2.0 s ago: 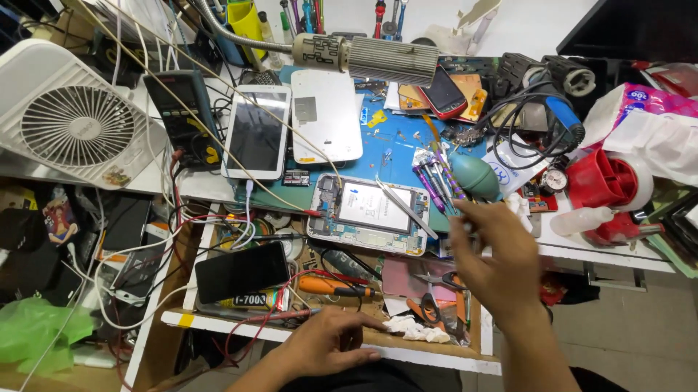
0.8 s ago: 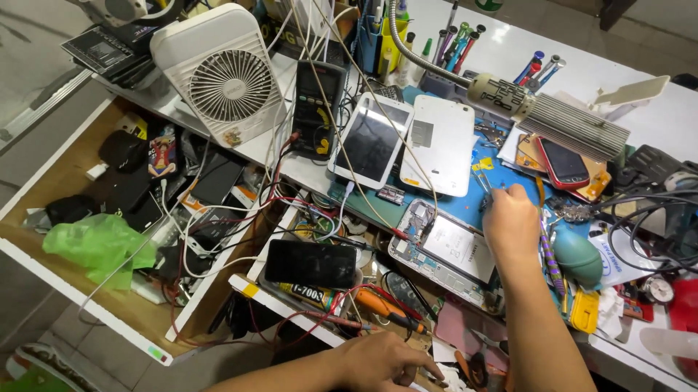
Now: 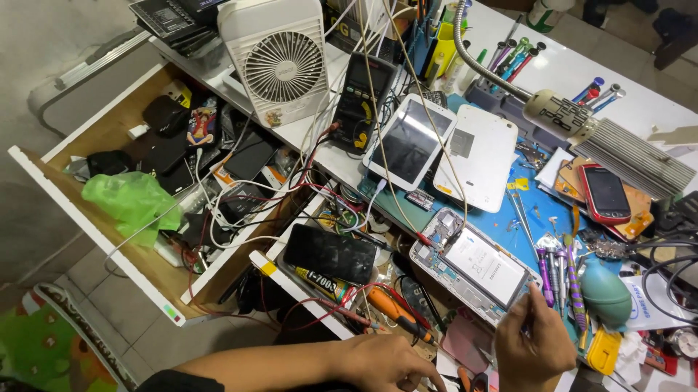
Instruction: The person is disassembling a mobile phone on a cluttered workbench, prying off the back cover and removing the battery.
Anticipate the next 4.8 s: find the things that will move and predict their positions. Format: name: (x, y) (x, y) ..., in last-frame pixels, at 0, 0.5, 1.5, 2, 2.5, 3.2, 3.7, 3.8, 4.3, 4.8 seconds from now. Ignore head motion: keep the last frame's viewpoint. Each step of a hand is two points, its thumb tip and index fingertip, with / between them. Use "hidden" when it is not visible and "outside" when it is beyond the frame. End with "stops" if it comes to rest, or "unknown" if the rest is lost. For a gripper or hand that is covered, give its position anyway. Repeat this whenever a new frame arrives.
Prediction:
dark blue smartphone: (249, 157) (249, 157) (249, 157) (252, 158) (250, 157) (233, 157) (113, 148) (98, 147) (125, 145) (126, 153)
left hand: outside/(444, 387) (265, 152)/(265, 148) (255, 185)/(257, 160) (247, 187)/(254, 156) (251, 182)/(250, 144) (225, 189)/(223, 139) (136, 162)/(136, 152) (117, 156)/(122, 148) (150, 166)/(119, 160) (173, 169)/(156, 142)
right hand: (528, 296)/(533, 287) (541, 303)/(544, 292) (538, 298)/(537, 290) (539, 301)/(539, 291) (539, 298)/(540, 292) (539, 295)/(539, 291) (529, 299)/(532, 284) (528, 299)/(530, 284) (531, 301)/(533, 282) (502, 301)/(501, 284)

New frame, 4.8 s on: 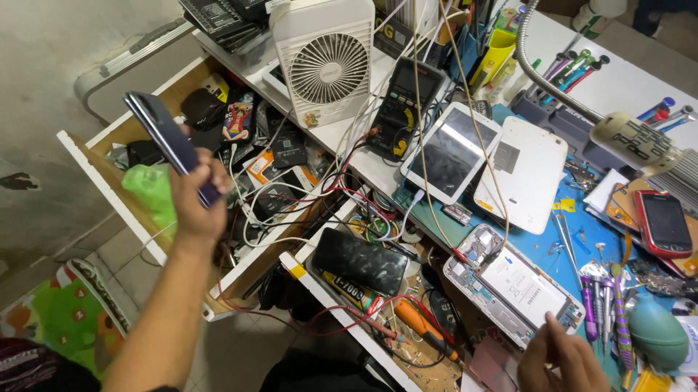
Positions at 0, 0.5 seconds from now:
dark blue smartphone: (172, 147) (470, 341)
left hand: (216, 165)/(201, 137) (430, 326)/(459, 367)
right hand: (545, 328)/(546, 310) (516, 313)/(532, 313)

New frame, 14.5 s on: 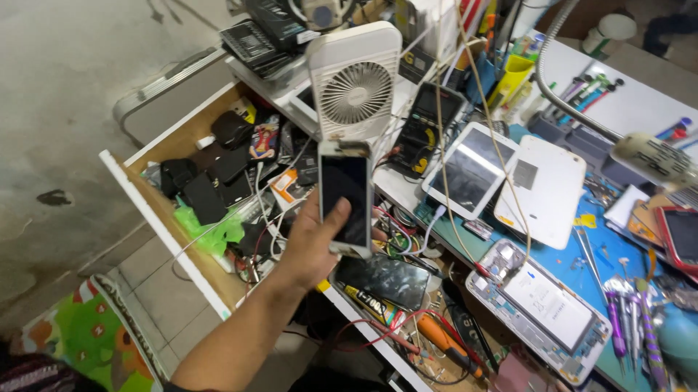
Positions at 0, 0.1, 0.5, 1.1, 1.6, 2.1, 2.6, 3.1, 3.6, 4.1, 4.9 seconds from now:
white-framed smartphone: (346, 198) (409, 241) (511, 299) (536, 313) (531, 295) (539, 305) (536, 324) (541, 361) (544, 363) (560, 374) (567, 343)
left hand: (346, 203)/(350, 193) (405, 241)/(410, 225) (509, 309)/(512, 280) (542, 324)/(537, 296) (539, 299)/(534, 279) (553, 316)/(548, 287) (568, 342)/(563, 300) outside/(553, 325) outside/(559, 327) outside/(579, 340) (595, 378)/(576, 311)

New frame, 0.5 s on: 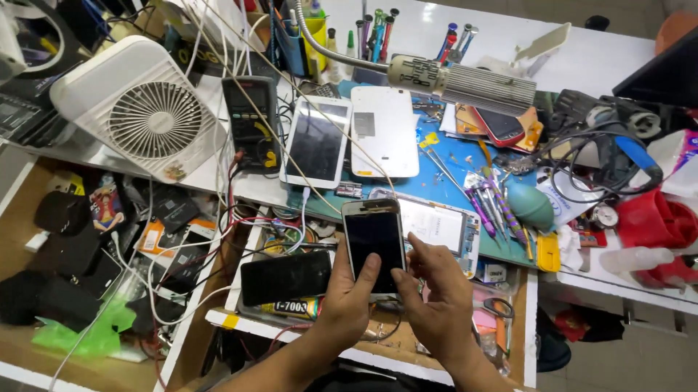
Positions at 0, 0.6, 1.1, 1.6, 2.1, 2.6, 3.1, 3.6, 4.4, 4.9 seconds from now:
white-framed smartphone: (374, 246) (401, 245) (395, 230) (405, 234) (407, 253) (428, 278) (431, 279) (443, 281) (438, 252) (418, 243)
dark gray phone back cover: hidden hidden hidden hidden hidden hidden hidden hidden (455, 254) (475, 248)
left hand: (375, 256)/(373, 227) (407, 253)/(402, 227) (398, 232)/(395, 214) (414, 240)/(407, 215) (430, 256)/(421, 219) (451, 298)/(430, 241) (457, 302)/(433, 241) (469, 308)/(448, 243) (464, 270)/(438, 220) (413, 241)/(439, 220)
right hand: (397, 270)/(409, 235) (424, 270)/(436, 235) (414, 278)/(420, 246) (419, 281)/(434, 249) (431, 294)/(433, 261) (451, 264)/(451, 241) (459, 267)/(456, 248) (468, 271)/(469, 247) (456, 295)/(463, 227) (488, 268)/(503, 222)

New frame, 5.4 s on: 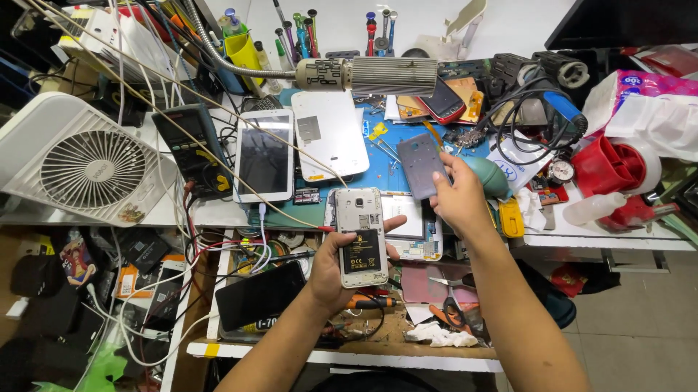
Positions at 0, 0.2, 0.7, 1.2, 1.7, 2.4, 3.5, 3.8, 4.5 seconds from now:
white-framed smartphone: (361, 237) (362, 237) (375, 237) (378, 237) (376, 237) (381, 242) (390, 253) (388, 252) (383, 252)
black phone battery: (361, 252) (362, 251) (375, 251) (378, 250) (385, 245) (440, 251) (412, 268) (409, 266) (407, 269)
left hand: (349, 236)/(391, 214) (350, 234)/(394, 221) (343, 215)/(403, 215) (333, 213)/(405, 229) (339, 217)/(402, 231) (389, 239)/(375, 210) (407, 266)/(403, 269) (404, 259)/(397, 271) (402, 267)/(394, 269)
right hand: (439, 174)/(442, 157) (433, 166)/(440, 149) (399, 249)/(392, 246) (395, 272)/(394, 270) (396, 274)/(395, 271) (443, 257)/(443, 244) (431, 257)/(418, 256) (429, 259)/(413, 250) (425, 265)/(422, 253)

